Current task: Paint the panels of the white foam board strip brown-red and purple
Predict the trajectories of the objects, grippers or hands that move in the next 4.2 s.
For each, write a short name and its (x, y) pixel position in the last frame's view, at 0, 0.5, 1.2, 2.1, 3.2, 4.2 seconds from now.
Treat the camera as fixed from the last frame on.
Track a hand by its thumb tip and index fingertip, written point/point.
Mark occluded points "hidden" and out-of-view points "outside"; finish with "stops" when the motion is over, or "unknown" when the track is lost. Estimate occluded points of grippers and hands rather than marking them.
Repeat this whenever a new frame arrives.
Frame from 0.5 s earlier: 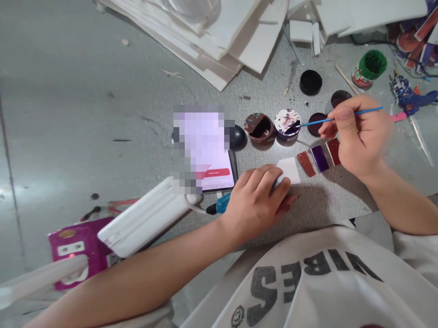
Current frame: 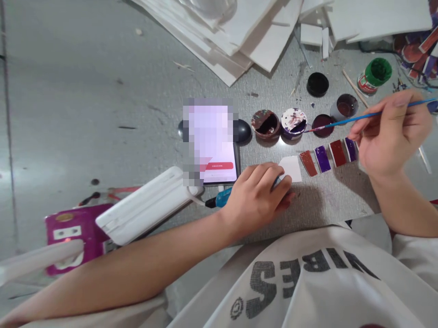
thin blue paintbrush: (370, 115) (338, 166) (337, 170) (334, 167) (338, 165) (365, 109)
right hand: (418, 88)/(373, 114) (342, 180)/(323, 171) (332, 178)/(326, 177) (329, 172)/(323, 175) (335, 166)/(326, 172) (355, 103)/(341, 113)

